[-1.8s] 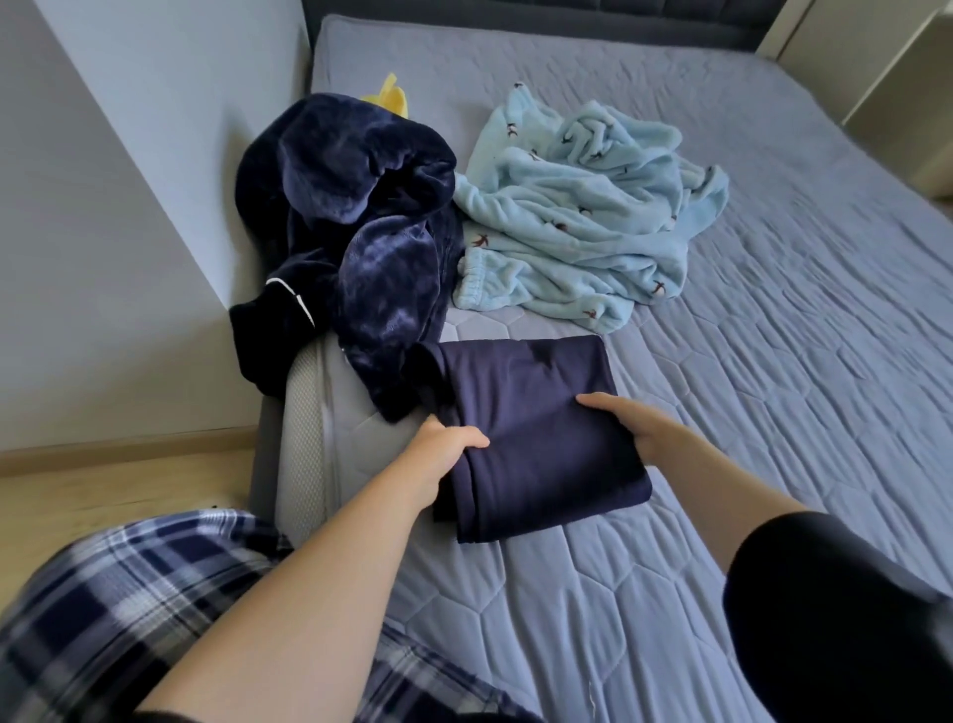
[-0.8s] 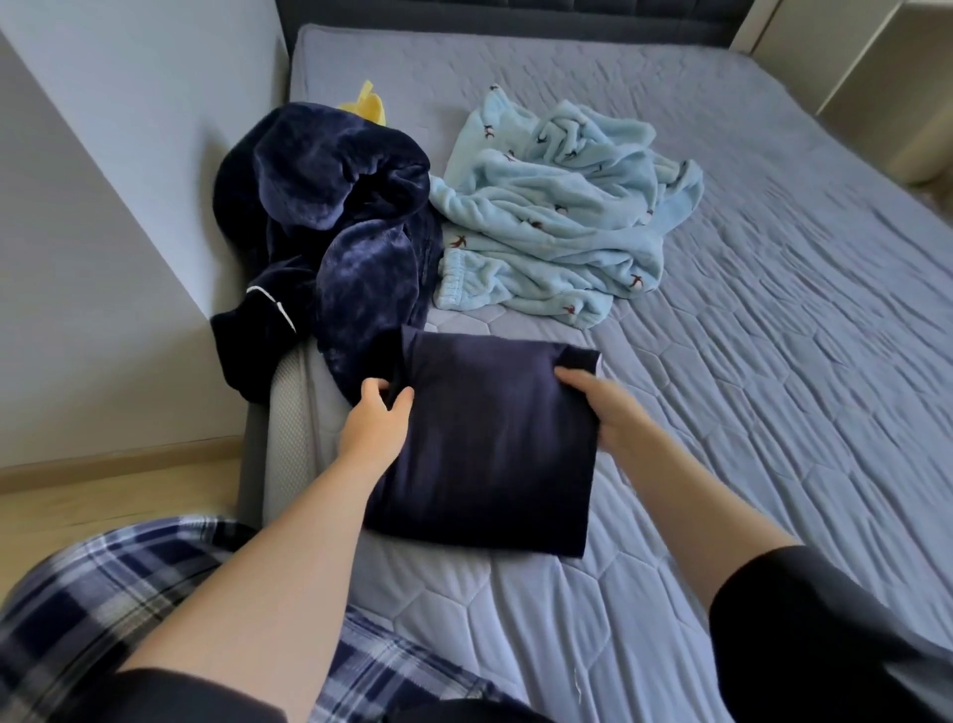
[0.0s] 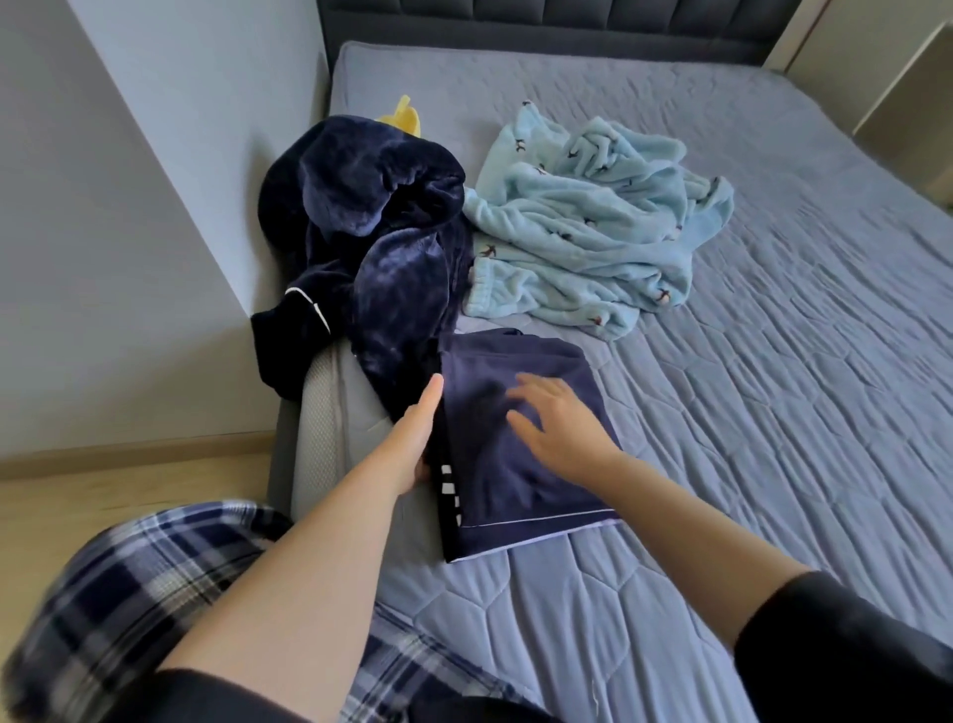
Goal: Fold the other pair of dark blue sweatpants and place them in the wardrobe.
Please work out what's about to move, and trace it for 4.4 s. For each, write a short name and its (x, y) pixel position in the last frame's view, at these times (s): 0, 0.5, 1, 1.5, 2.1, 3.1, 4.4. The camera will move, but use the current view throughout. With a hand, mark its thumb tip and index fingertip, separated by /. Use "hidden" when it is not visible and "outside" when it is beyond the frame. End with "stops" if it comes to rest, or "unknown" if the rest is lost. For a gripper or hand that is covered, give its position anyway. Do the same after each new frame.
folded dark blue sweatpants: (514, 455) (515, 454) (523, 463) (531, 488) (529, 487) (491, 405) hidden
left hand: (447, 371)/(440, 400) (452, 430)/(457, 421) (458, 395)/(434, 414) (459, 418)/(441, 432) (453, 417)/(442, 436) (414, 366)/(415, 398) unknown
right hand: (507, 412)/(508, 387) (517, 371)/(519, 340) (543, 356)/(551, 382) (556, 365)/(552, 369) (589, 369)/(596, 387) (538, 359)/(524, 366) unknown

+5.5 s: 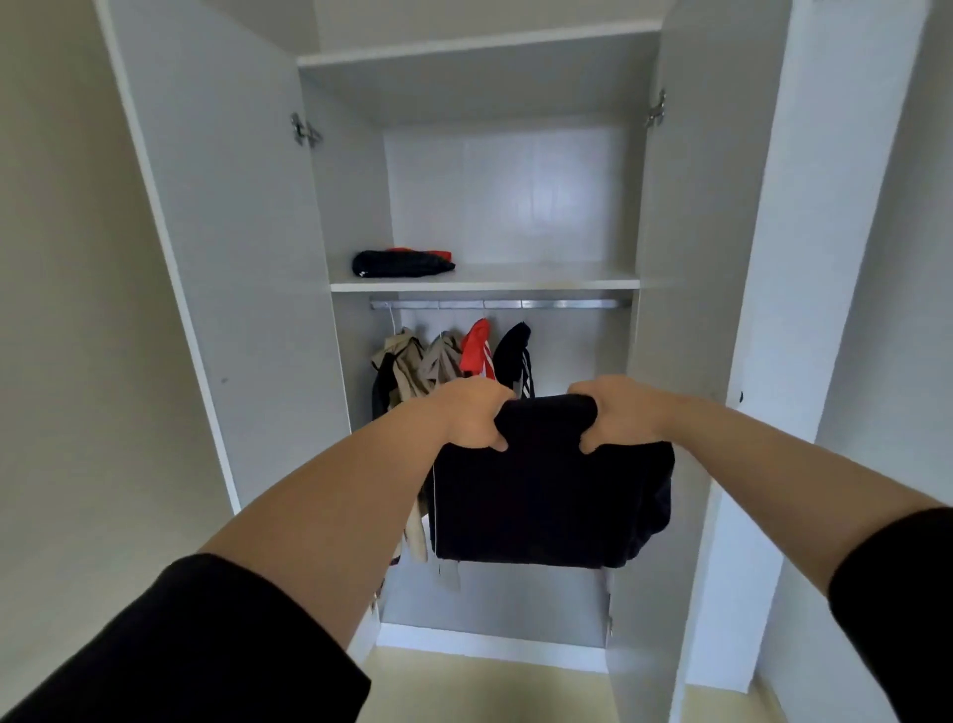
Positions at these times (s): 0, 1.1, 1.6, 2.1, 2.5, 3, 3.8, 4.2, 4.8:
folded dark blue sweatpants: (548, 489) (477, 206) (487, 257) (478, 257) (476, 256) (476, 256) hidden hidden hidden
left hand: (506, 446)/(506, 426) (456, 211)/(460, 198) (474, 268)/(474, 249) (468, 270)/(466, 255) (468, 266)/(465, 244) (475, 269)/(473, 238) (843, 408)/(862, 327) unknown
right hand: (581, 449)/(574, 427) (494, 214)/(493, 202) (502, 270)/(499, 252) (488, 268)/(492, 251) (489, 267)/(492, 248) (509, 266)/(518, 244) outside unknown

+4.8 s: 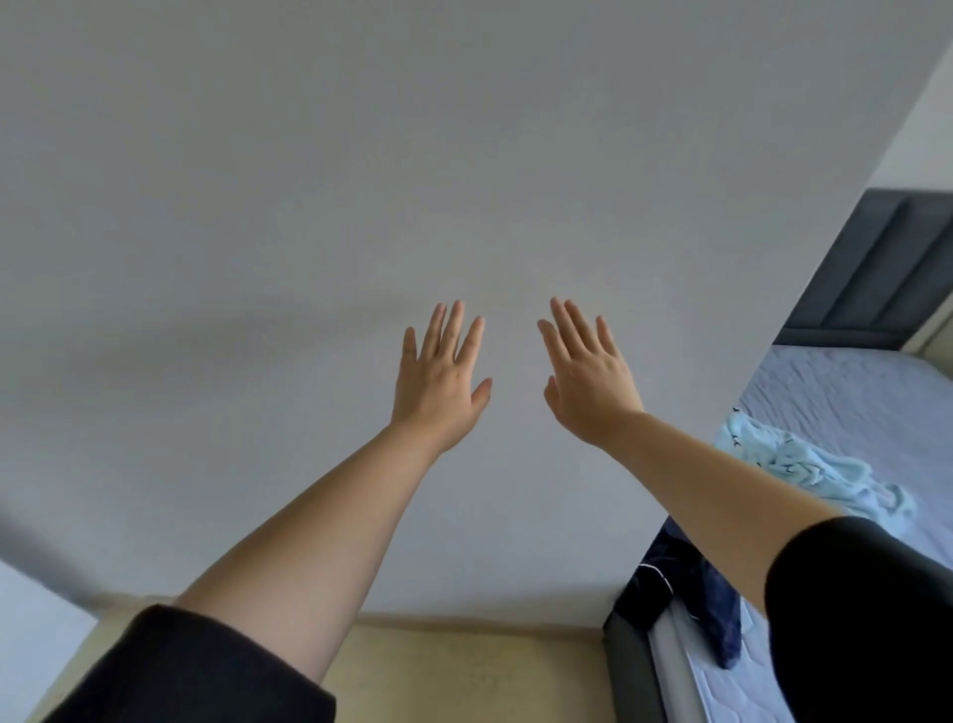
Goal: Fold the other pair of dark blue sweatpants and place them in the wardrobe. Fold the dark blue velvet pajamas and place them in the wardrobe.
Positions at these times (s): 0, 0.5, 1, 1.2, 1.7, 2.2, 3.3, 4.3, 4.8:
dark blue velvet pajama top: (688, 584) (688, 584) (688, 584) (688, 584) (688, 584) (724, 574) (745, 664) (764, 675) (778, 722)
left hand: (489, 373)/(475, 313) (506, 444)/(487, 400) (498, 562)/(480, 527) (521, 581)/(504, 550) (662, 616)/(645, 582) (677, 649)/(650, 626) (684, 648)/(660, 619) (627, 649)/(613, 646) (697, 661)/(669, 620)
right hand: (553, 374)/(548, 315) (552, 438)/(530, 391) (534, 543)/(514, 509) (551, 564)/(534, 532) (691, 593)/(681, 558) (717, 619)/(713, 616) (729, 598)/(736, 580) (712, 612)/(702, 585) (717, 622)/(718, 632)

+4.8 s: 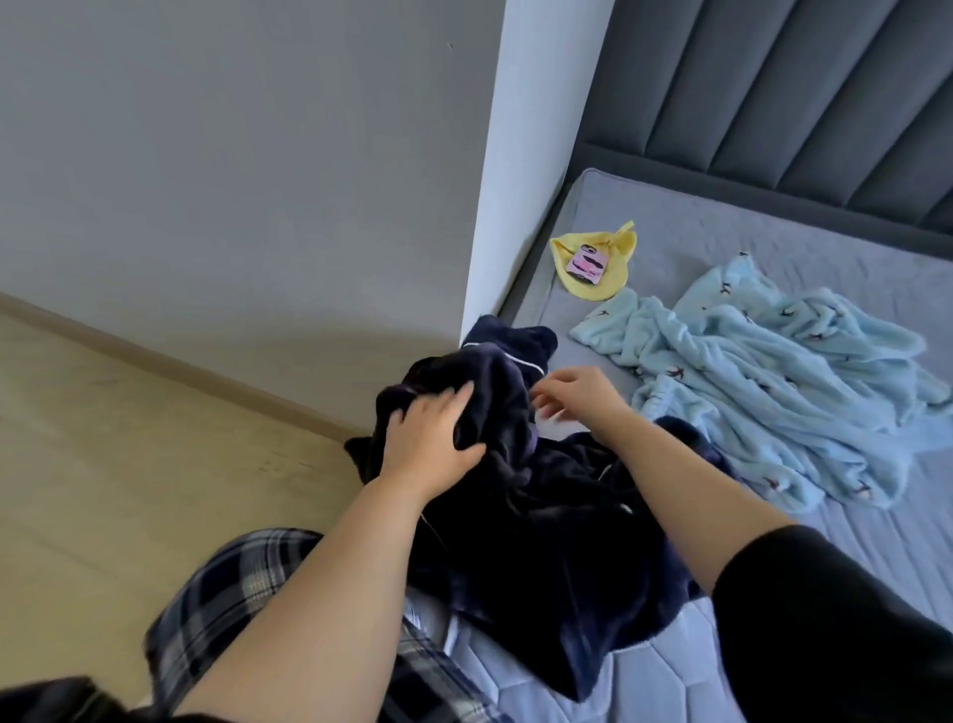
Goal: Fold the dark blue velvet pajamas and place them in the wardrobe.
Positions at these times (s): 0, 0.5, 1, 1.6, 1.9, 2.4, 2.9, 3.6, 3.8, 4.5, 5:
dark blue velvet pajama top: (543, 522) (533, 509) (528, 449) (534, 495) (521, 485) (534, 532) (538, 518) (409, 376) (244, 249) outside outside
left hand: (481, 440)/(462, 371) (434, 460)/(449, 432) (381, 419)/(385, 414) (419, 469)/(418, 474) (420, 426)/(418, 429) (465, 442)/(485, 361) (476, 440)/(477, 416) (164, 54)/(157, 38) outside unknown
right hand: (538, 395)/(532, 406) (552, 396)/(541, 383) (532, 517)/(525, 451) (551, 464)/(577, 472) (547, 427)/(598, 406) (547, 476)/(545, 451) (547, 427)/(547, 419) (392, 36)/(421, 57) outside outside outside

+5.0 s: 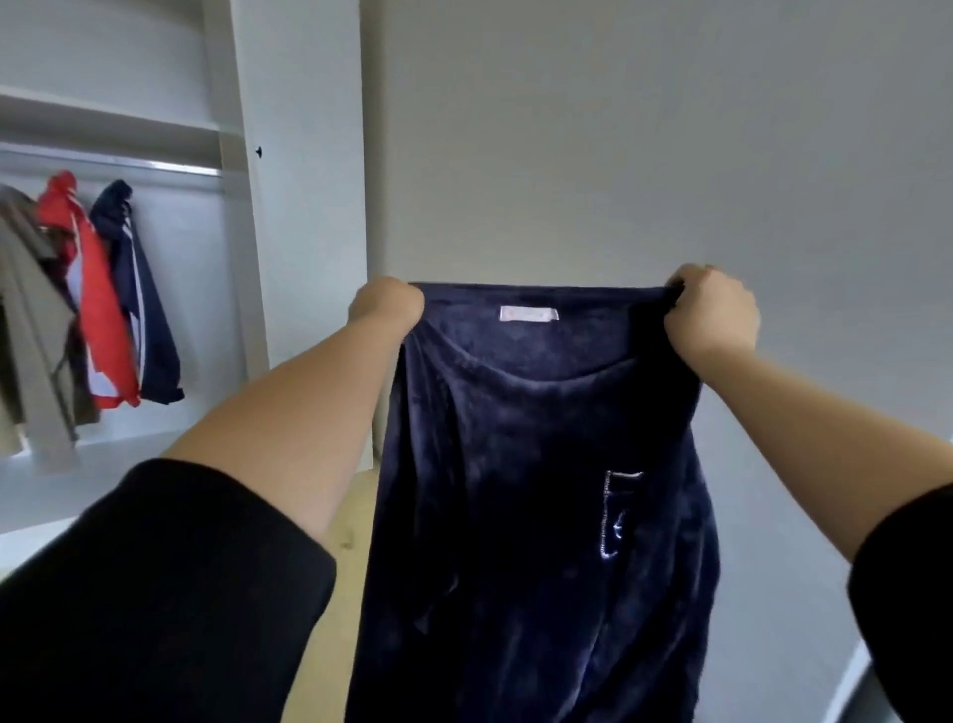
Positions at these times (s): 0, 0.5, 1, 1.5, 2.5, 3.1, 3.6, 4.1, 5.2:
dark blue velvet pajama top: (536, 507) (549, 539) (555, 499) (699, 506) outside outside outside outside outside
left hand: (397, 311)/(406, 319) (451, 367)/(454, 372) (423, 314)/(427, 327) (522, 269)/(544, 266) outside outside outside outside outside
right hand: (690, 318)/(675, 312) (680, 352)/(677, 352) (737, 352)/(722, 350) outside unknown

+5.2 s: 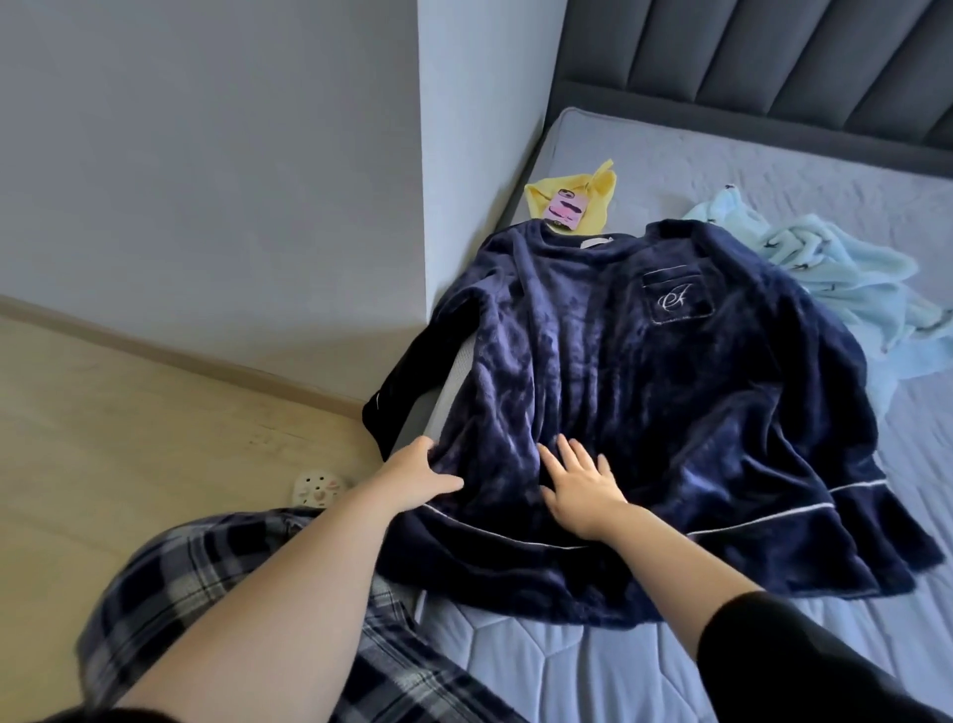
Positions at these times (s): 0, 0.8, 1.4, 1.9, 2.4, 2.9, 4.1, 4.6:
dark blue velvet pajama top: (633, 417) (622, 411) (609, 410) (623, 402) (616, 413) (646, 420) (572, 411) (584, 415)
left hand: (460, 481)/(435, 450) (416, 466)/(412, 403) (677, 621)/(699, 531) (721, 540)/(671, 556) (683, 587)/(691, 529) (610, 407)/(623, 421) (536, 415)/(534, 381) (538, 423)/(536, 425)
right hand: (541, 488)/(542, 445) (528, 465)/(527, 430) (770, 493)/(811, 506) (788, 506)/(765, 533) (882, 535)/(895, 574) (678, 365)/(685, 353) (689, 354)/(699, 356) (663, 270)/(652, 287)

